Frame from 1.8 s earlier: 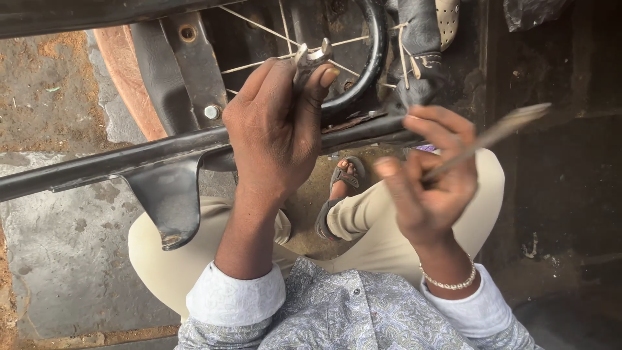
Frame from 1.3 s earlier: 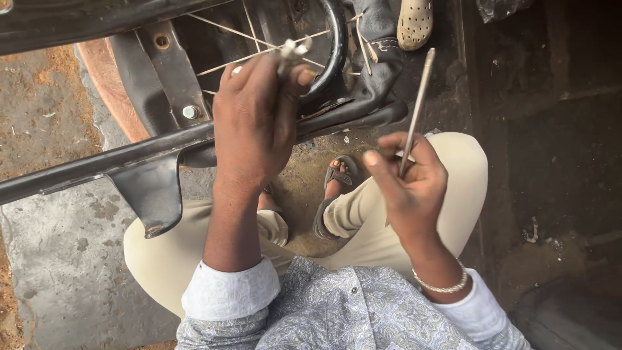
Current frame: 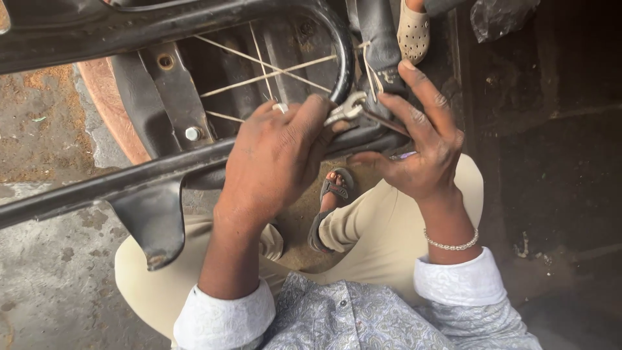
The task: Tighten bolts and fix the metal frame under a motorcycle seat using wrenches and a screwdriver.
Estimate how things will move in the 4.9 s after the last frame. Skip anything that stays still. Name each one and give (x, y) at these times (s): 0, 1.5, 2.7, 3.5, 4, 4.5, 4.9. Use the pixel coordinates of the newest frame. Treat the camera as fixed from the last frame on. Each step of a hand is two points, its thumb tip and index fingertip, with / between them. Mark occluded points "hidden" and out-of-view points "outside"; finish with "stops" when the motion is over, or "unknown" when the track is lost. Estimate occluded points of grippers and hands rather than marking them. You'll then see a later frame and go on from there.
small silver open-end wrench: (335, 116) (306, 113) (291, 133) (185, 75) (340, 167) (438, 225) (497, 260)
thin metal rod screwdriver: (389, 124) (419, 136) (439, 143) (445, 214) (414, 263) (461, 279) (551, 310)
left hand: (338, 125)/(314, 125) (305, 120)/(303, 101) (295, 129)/(286, 133) (240, 122)/(249, 114) unknown
right hand: (344, 158)/(383, 96) (373, 137)/(404, 115) (397, 138)/(422, 121) (441, 221)/(446, 217) (413, 258)/(418, 257) (452, 230)/(443, 226) (520, 254)/(504, 247)

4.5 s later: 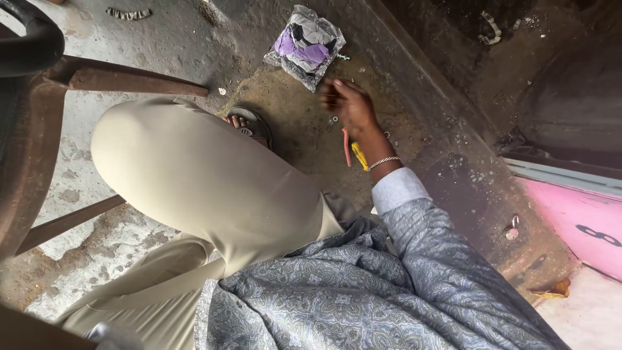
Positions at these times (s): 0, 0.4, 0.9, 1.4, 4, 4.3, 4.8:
small silver open-end wrench: (181, 155) (307, 113) (324, 129) (293, 113) hidden hidden hidden
thin metal rod screwdriver: (378, 124) (390, 118) (390, 118) (390, 118) hidden hidden hidden
long silver ring wrench: (386, 165) (386, 165) (386, 165) hidden hidden hidden outside
left hand: (100, 114)/(84, 96) (306, 168)/(300, 113) unknown
right hand: (338, 83)/(330, 86) (321, 86)/(296, 96) (323, 139)/(323, 140) (339, 118)/(348, 114) outside unknown

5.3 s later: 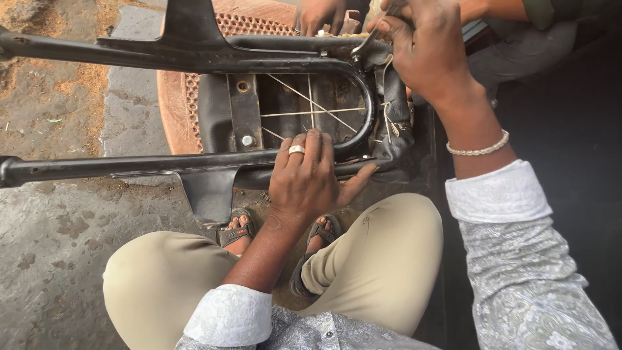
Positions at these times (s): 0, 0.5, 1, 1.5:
long silver ring wrench: (374, 34) (386, 38) (395, 42) (371, 24)

